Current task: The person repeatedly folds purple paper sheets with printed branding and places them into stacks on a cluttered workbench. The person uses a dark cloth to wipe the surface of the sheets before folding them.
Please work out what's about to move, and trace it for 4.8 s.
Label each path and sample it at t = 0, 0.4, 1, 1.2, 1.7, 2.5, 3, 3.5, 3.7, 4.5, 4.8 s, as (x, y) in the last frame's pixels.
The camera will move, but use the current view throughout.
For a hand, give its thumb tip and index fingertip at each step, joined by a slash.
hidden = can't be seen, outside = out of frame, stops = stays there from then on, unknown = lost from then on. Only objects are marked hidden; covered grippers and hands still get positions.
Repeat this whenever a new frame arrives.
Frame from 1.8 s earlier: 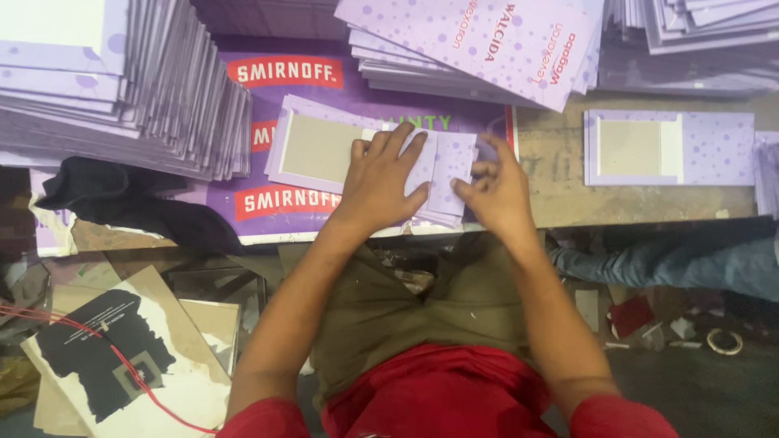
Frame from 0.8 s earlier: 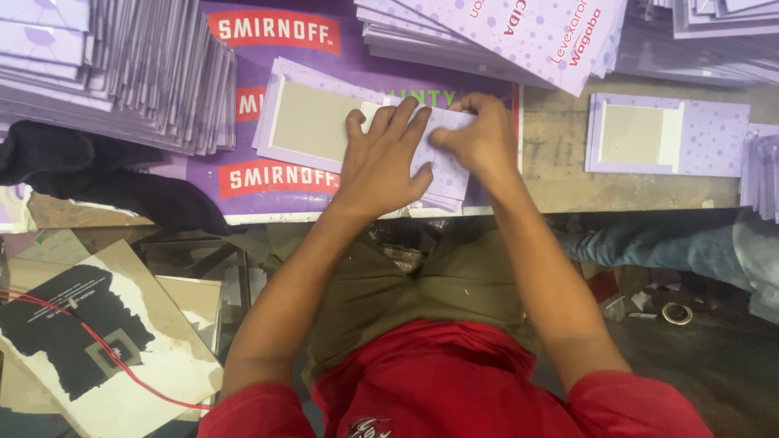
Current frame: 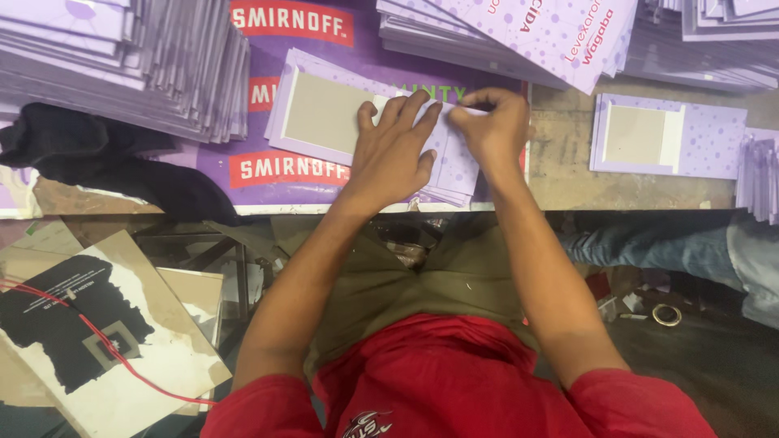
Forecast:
bunch of purple dotted folders with grey panel: (374, 127) (380, 124) (386, 124) (385, 117) (394, 124) (396, 126) (391, 121) (379, 130) (383, 125) (383, 132) (375, 124)
left hand: (430, 157)/(435, 103) (427, 152)/(437, 103) (426, 139)/(429, 93) (442, 127)/(428, 94) (445, 153)/(434, 105) (415, 94)/(389, 82) (412, 126)/(395, 88) (405, 109)/(381, 69) (406, 108)/(387, 65) (395, 171)/(371, 112) (410, 94)/(385, 35)
right hand: (453, 117)/(469, 104) (440, 175)/(492, 125) (449, 164)/(498, 119) (456, 146)/(466, 124) (466, 134)/(464, 129) (463, 133)/(475, 109) (464, 129)/(466, 92) (455, 141)/(464, 96) (456, 139)/(464, 100) stops

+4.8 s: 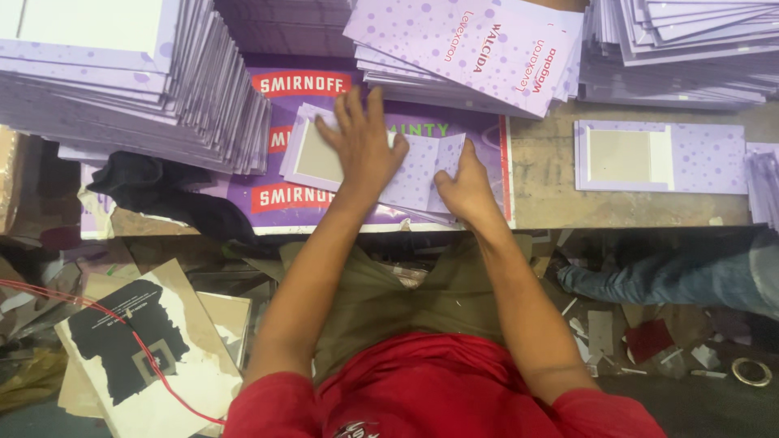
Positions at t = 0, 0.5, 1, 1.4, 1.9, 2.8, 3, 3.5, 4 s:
bunch of purple dotted folders with grey panel: (375, 162) (374, 164) (379, 184) (383, 175) (388, 212) (104, 102) (104, 102) (377, 192) (107, 95)
left hand: (403, 137)/(378, 92) (357, 155)/(317, 132) (351, 165)/(294, 143) (336, 169)/(312, 139) (337, 237)/(320, 216) outside outside (127, 395)/(257, 257) (28, 140)/outside
right hand: (442, 174)/(457, 142) (432, 186)/(470, 136) (415, 232)/(430, 152) (445, 216)/(455, 164) (456, 202)/(453, 181) (405, 151)/(344, 111) (261, 108)/(253, 66) (436, 26)/(402, 15) (232, 150)/(201, 79)

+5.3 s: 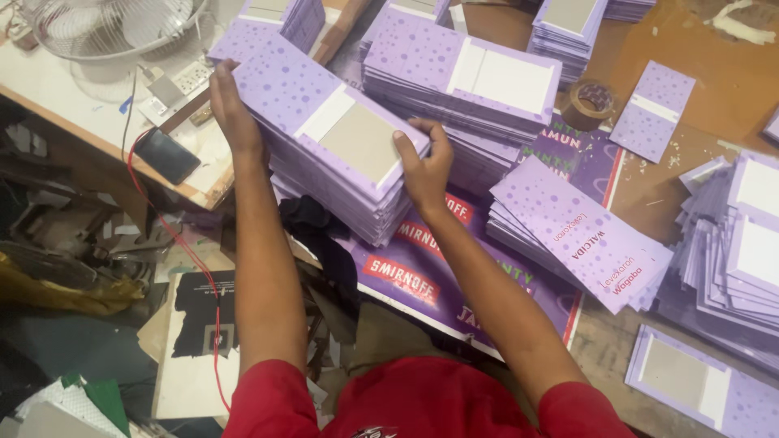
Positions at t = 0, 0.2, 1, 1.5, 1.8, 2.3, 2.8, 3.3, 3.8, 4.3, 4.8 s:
left hand: (218, 68)/(226, 60) (242, 78)/(248, 74) (211, 141)/(184, 139) (440, 327)/(475, 287) (429, 308)/(471, 282) (413, 318)/(439, 294) (397, 322)/(428, 308) (395, 320)/(425, 307) (395, 319)/(427, 307) (395, 324)/(424, 310) (399, 318)/(427, 307)
right hand: (400, 132)/(407, 125) (414, 138)/(413, 130) (435, 186)/(453, 159) (560, 402)/(558, 340) (573, 395)/(551, 343) (555, 399)/(540, 355) (537, 382)/(526, 355) (530, 366)/(524, 336) (520, 361)/(514, 329) (518, 356)/(511, 327) (523, 366)/(516, 337)

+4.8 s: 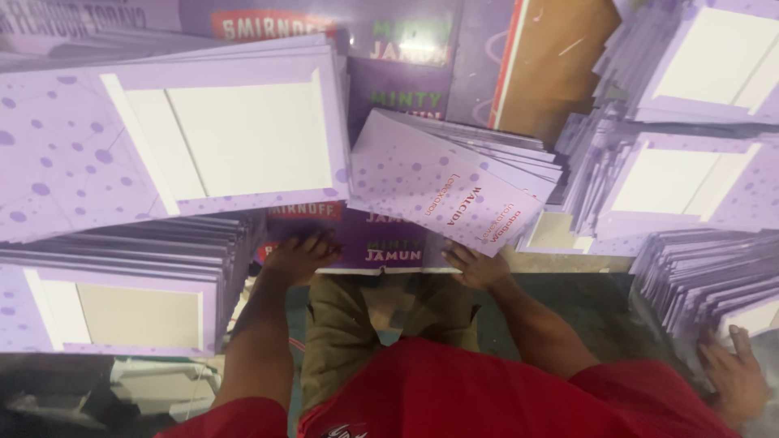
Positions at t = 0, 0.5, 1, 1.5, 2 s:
left hand: (318, 279)/(340, 251) (316, 275)/(337, 248) (303, 265)/(318, 229) (318, 273)/(333, 238) (322, 271)/(328, 231)
right hand: (443, 275)/(432, 246) (447, 276)/(438, 246) (465, 266)/(455, 231) (467, 274)/(474, 242) (470, 281)/(473, 253)

